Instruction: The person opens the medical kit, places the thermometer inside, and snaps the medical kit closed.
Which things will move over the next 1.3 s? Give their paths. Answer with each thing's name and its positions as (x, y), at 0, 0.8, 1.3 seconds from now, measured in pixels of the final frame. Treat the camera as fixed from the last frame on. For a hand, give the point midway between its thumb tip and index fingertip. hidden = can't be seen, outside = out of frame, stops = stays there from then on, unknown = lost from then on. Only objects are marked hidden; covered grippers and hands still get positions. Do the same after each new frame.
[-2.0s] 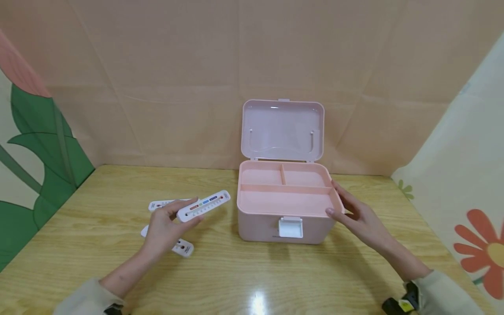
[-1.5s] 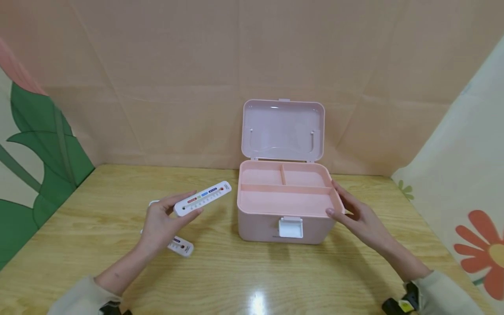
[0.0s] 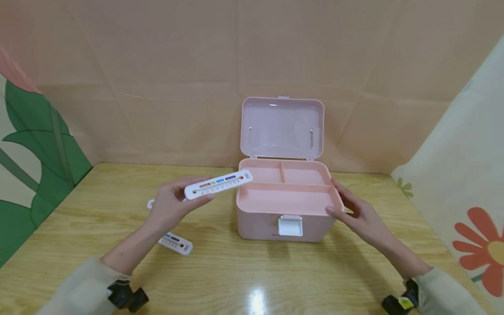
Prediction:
white thermometer: (219, 184) (236, 184) (246, 183)
left hand: (219, 188) (237, 187) (247, 186)

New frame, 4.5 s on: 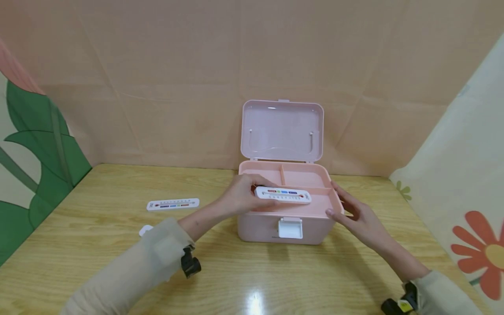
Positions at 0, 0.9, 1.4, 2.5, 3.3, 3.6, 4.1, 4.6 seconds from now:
left hand: (286, 197) (281, 191) (278, 195) (276, 200) (276, 195) (276, 195) (273, 192) (266, 193)

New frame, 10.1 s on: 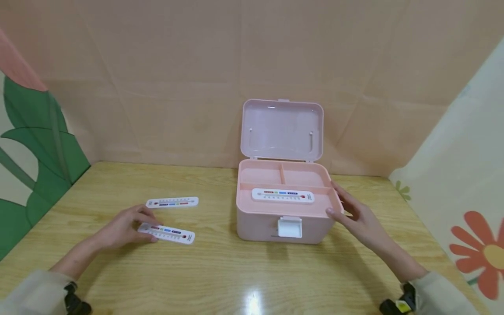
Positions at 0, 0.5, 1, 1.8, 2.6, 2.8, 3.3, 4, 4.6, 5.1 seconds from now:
white thermometer: (166, 234) (168, 229) (169, 224) (171, 221) (174, 219) (175, 218) (180, 216) (185, 212) (188, 208) (188, 205)
left hand: (168, 234) (170, 230) (172, 225) (175, 222) (177, 219) (179, 219) (183, 219) (188, 214) (190, 209) (190, 206)

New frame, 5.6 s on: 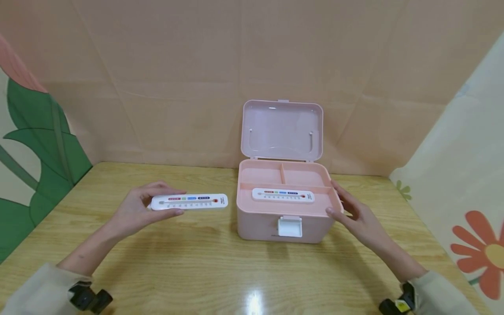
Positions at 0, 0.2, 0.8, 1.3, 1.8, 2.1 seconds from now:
white thermometer: (190, 202) (192, 200) (203, 198) (214, 195) (222, 193) (229, 192)
left hand: (190, 203) (192, 202) (204, 199) (215, 197) (223, 195) (230, 193)

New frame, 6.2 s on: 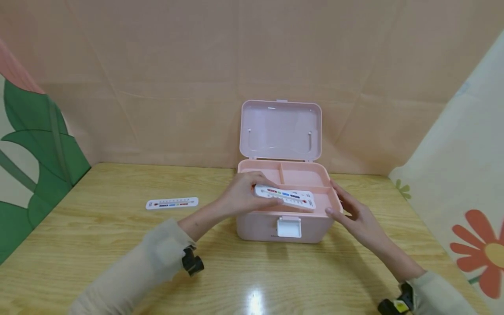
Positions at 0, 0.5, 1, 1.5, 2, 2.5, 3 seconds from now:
left hand: (289, 197) (288, 200) (286, 203) (284, 205) (283, 207) (283, 206) (284, 195)

